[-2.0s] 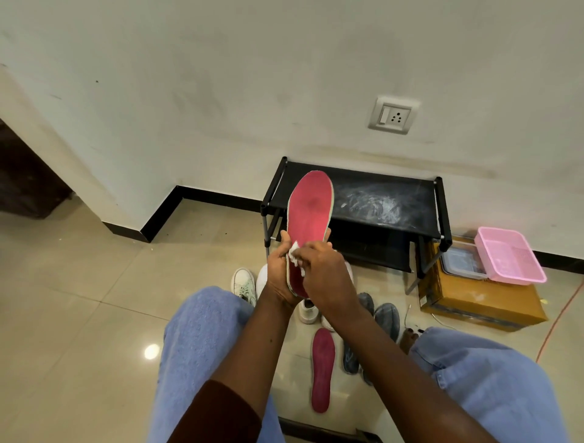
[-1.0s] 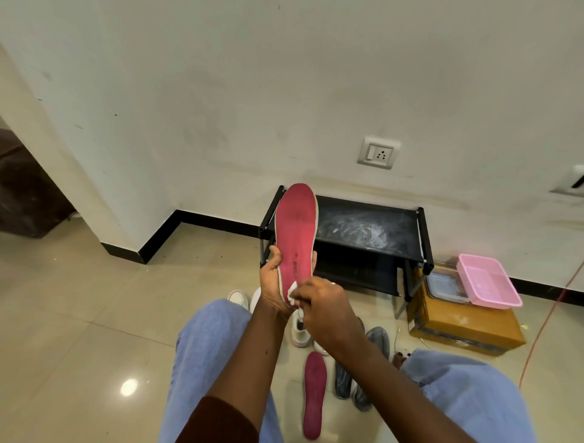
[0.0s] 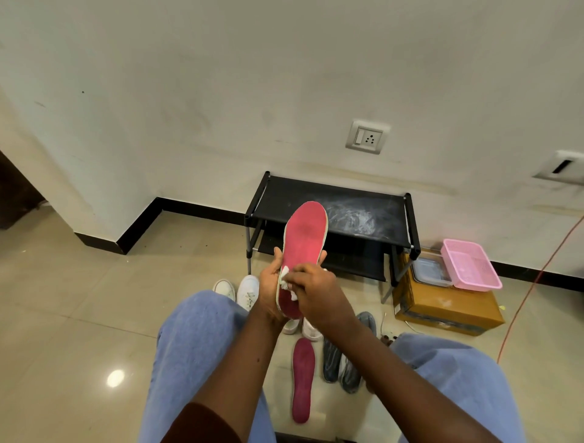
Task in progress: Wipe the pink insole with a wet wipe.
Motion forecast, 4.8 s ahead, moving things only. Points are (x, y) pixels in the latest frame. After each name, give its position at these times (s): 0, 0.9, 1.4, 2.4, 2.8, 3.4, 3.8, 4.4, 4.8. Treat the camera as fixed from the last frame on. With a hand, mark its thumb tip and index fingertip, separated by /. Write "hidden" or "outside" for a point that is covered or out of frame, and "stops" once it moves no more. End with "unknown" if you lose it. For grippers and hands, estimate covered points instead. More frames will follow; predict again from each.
pink insole: (303, 256) (307, 261) (299, 262) (288, 266) (292, 258) (289, 269) (296, 246) (286, 263) (291, 254)
white wet wipe: (287, 279) (301, 277) (297, 295) (285, 303) (290, 280) (281, 308) (285, 261) (284, 314) (282, 272)
left hand: (283, 245)/(320, 257) (297, 256)/(324, 265) (283, 257)/(315, 261) (272, 258)/(303, 263) (274, 254)/(310, 260) (270, 259)/(304, 264) (279, 256)/(305, 259) (267, 254)/(301, 257) (272, 252)/(309, 256)
right hand: (291, 286)/(284, 281) (307, 282)/(301, 282) (300, 288)/(293, 283) (292, 302)/(280, 299) (293, 276)/(282, 268) (287, 305)/(277, 302) (290, 259)/(282, 258) (294, 314)/(282, 314) (291, 271)/(281, 268)

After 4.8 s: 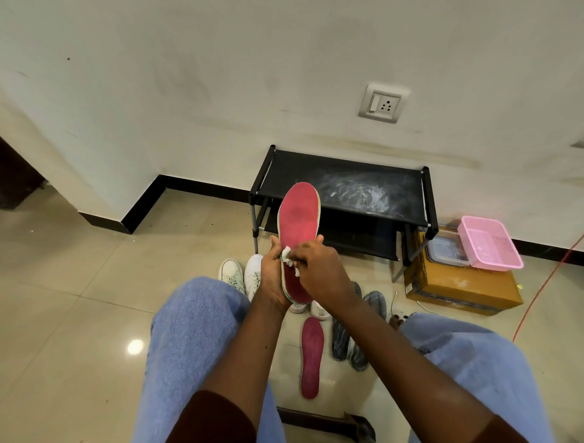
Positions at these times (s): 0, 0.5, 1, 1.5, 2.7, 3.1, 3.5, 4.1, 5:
pink insole: (298, 237) (295, 239) (287, 241) (286, 259) (294, 279) (292, 262) (303, 282) (293, 285) (290, 275)
white wet wipe: (288, 257) (296, 267) (300, 276) (299, 292) (289, 241) (286, 279) (308, 228) (288, 262) (299, 273)
left hand: (278, 234)/(319, 239) (285, 236)/(315, 239) (274, 239)/(300, 237) (265, 231)/(303, 234) (291, 231)/(313, 240) (278, 241)/(302, 248) (291, 242)/(320, 251) (281, 243)/(307, 249) (276, 243)/(299, 248)
right hand: (298, 255)/(288, 253) (305, 264)/(296, 263) (306, 272)/(300, 266) (297, 290)/(293, 288) (299, 244)/(288, 242) (292, 271)/(281, 265) (314, 228)/(309, 224) (296, 262)/(288, 259) (305, 277)/(298, 272)

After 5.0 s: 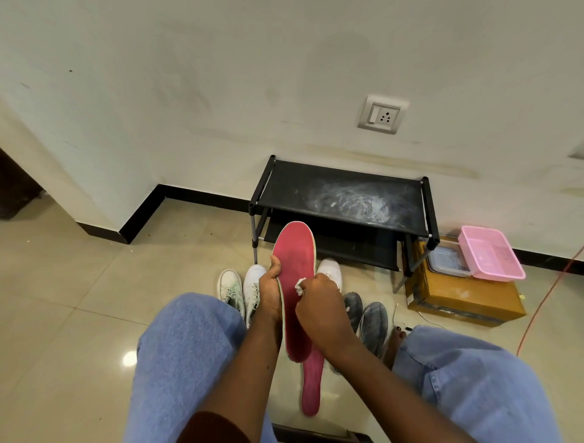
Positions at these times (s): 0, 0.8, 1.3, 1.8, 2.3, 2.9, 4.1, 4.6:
pink insole: (291, 289) (297, 290) (291, 276) (292, 252) (289, 263) (287, 266) (292, 366) (284, 353)
white wet wipe: (300, 287) (305, 274) (293, 294) (286, 269) (281, 292) (287, 246) (297, 389) (289, 370)
left hand: (277, 255)/(300, 260) (282, 254)/(312, 256) (273, 249)/(308, 257) (293, 248)/(311, 252) (280, 250)/(309, 256) (281, 254)/(303, 256) (282, 367)/(289, 365) (273, 359)/(274, 356)
right hand: (307, 291)/(299, 285) (318, 280)/(307, 270) (304, 298)/(293, 288) (301, 274)/(284, 268) (293, 302)/(283, 288) (300, 258)/(287, 253) (298, 383)/(296, 382) (286, 367)/(283, 368)

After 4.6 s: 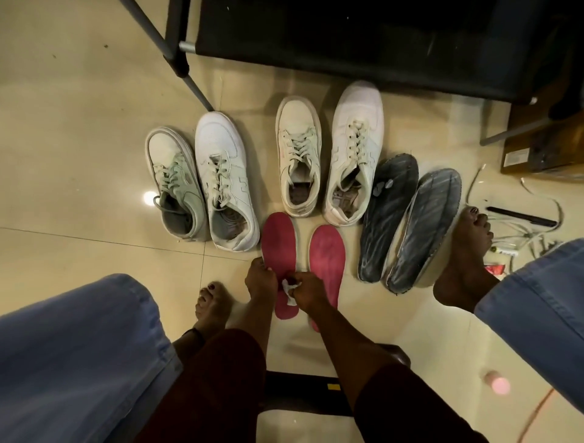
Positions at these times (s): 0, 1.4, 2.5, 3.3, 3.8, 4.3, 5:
white wet wipe: (290, 290) (368, 317) hidden hidden hidden hidden hidden
left hand: (265, 272)/(267, 262) (342, 288)/(376, 300) unknown
right hand: (286, 284)/(280, 289) (365, 328)/(349, 317) unknown

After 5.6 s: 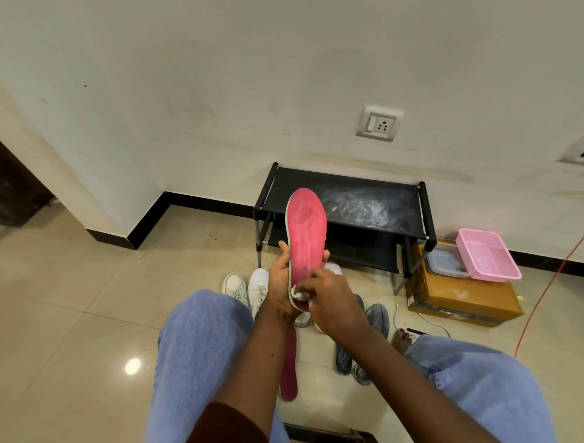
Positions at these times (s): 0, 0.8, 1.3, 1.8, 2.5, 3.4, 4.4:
pink insole: (306, 248) (297, 245) (301, 254) (305, 248) (313, 238) (321, 231) (316, 240)
white wet wipe: (299, 293) (300, 305) (300, 298) (311, 288) (310, 260) (314, 247) (314, 257)
left hand: (287, 240)/(326, 249) (283, 245)/(314, 246) (289, 246)/(321, 249) (297, 251)/(329, 249) (301, 248)/(334, 255) (305, 247)/(334, 249) (300, 250)/(331, 253)
right hand: (308, 288)/(292, 280) (316, 301)/(295, 298) (314, 298)/(299, 304) (319, 295)/(305, 293) (317, 258)/(308, 252) (322, 239)/(319, 240) (322, 251)/(320, 252)

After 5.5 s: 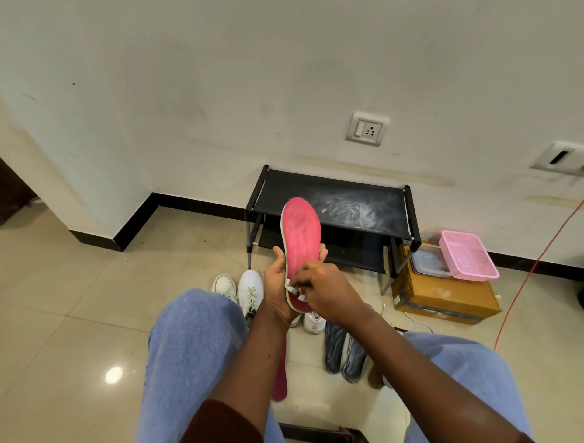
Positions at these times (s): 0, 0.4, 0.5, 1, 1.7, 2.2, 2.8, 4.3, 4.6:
pink insole: (301, 251) (306, 242) (310, 236) (308, 249) (313, 255) (307, 248) (301, 245) (305, 247) (315, 259)
white wet wipe: (293, 288) (293, 270) (297, 255) (293, 283) (305, 235) (297, 279) (289, 270) (296, 275) (309, 236)
left hand: (282, 244)/(321, 249) (298, 239)/(325, 246) (308, 243)/(326, 247) (290, 245)/(323, 250) (302, 247)/(325, 246) (289, 246)/(321, 252) (283, 245)/(313, 249) (287, 238)/(322, 245) (305, 245)/(327, 248)
right hand: (303, 284)/(288, 282) (298, 258)/(293, 255) (303, 246)/(298, 243) (294, 282)/(292, 273) (307, 230)/(309, 231) (295, 276)/(297, 270) (289, 270)/(287, 265) (298, 268)/(300, 266) (314, 230)/(313, 233)

